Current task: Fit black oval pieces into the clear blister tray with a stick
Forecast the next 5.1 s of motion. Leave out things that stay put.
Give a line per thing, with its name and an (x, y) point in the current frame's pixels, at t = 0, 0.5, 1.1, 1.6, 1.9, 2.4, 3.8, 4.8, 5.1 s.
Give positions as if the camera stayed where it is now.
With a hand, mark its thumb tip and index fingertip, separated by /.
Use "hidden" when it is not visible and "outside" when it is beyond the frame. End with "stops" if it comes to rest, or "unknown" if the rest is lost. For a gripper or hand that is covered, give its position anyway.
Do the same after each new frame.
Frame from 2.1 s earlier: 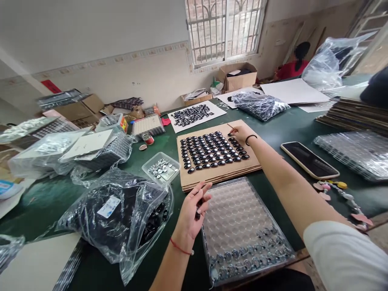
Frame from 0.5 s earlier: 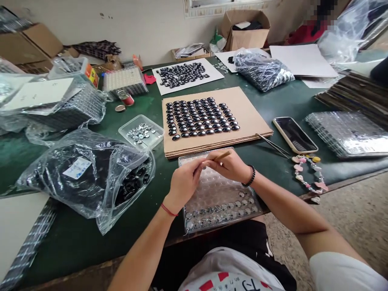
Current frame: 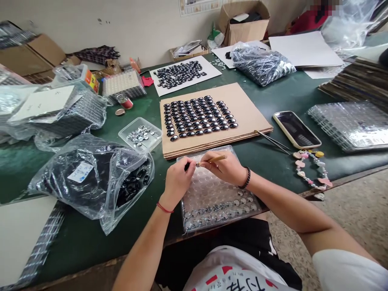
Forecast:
wooden picker stick: (213, 160) (224, 152) (226, 151) (226, 154) (227, 159) (221, 162) (204, 150) (218, 91) (224, 77)
black oval piece: (187, 167) (183, 167) (171, 162) (184, 166) (191, 168) (196, 167) (198, 166) (217, 100) (217, 100)
black oval piece: hidden hidden hidden hidden hidden hidden hidden (161, 163) (158, 156)
left hand: (195, 162)/(194, 166) (196, 160)/(196, 160) (179, 156)/(179, 151) unknown
right hand: (202, 164)/(203, 165) (209, 155)/(209, 160) (211, 154)/(212, 159) (211, 157)/(211, 161) (210, 160)/(209, 164) (205, 164)/(206, 166) (202, 164)/(202, 157) (217, 99)/(218, 98) (223, 81)/(220, 90)

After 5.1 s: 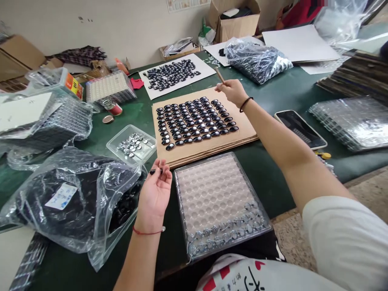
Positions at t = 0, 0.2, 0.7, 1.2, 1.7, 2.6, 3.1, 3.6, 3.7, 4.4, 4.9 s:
wooden picker stick: (221, 78) (254, 123) (267, 200) (218, 165) (228, 163) (225, 178) (226, 176) (230, 175) (232, 176) (226, 179) (222, 183)
black oval piece: (153, 171) (161, 177) (182, 187) (191, 187) (188, 183) (188, 184) (192, 181) (195, 178) (194, 182) (195, 178) (199, 178)
clear rhinestone: hidden hidden (247, 216) (196, 173) (199, 181) (198, 176) (198, 173) (198, 177) stops
left hand: (160, 170)/(158, 161) (158, 165)/(168, 163) (185, 177)/(186, 178) (204, 184)/(205, 174) (200, 180)/(198, 172) (198, 177)/(200, 185) (186, 173)/(187, 182) (203, 178)/(202, 175) (205, 181)/(202, 179) (207, 182)/(203, 173) (199, 178)/(203, 172)
right hand: (221, 82)/(218, 92) (242, 126)/(234, 139) (251, 205)/(254, 212) (214, 162)/(210, 169) (218, 165)/(213, 173) (207, 181)/(206, 183) (210, 179)/(208, 181) (215, 175)/(214, 180) (216, 177)/(214, 181) (210, 183)/(210, 186) (207, 185)/(208, 187)

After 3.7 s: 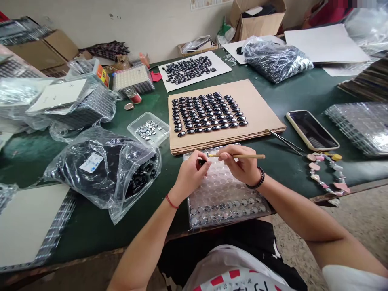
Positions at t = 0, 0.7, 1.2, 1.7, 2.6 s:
wooden picker stick: (236, 156) (230, 159) (227, 163) (223, 166) (213, 147)
right hand: (222, 154)/(220, 160) (216, 160)/(215, 165) (213, 162)/(213, 166) (211, 166)/(210, 168) (210, 158)/(206, 155)

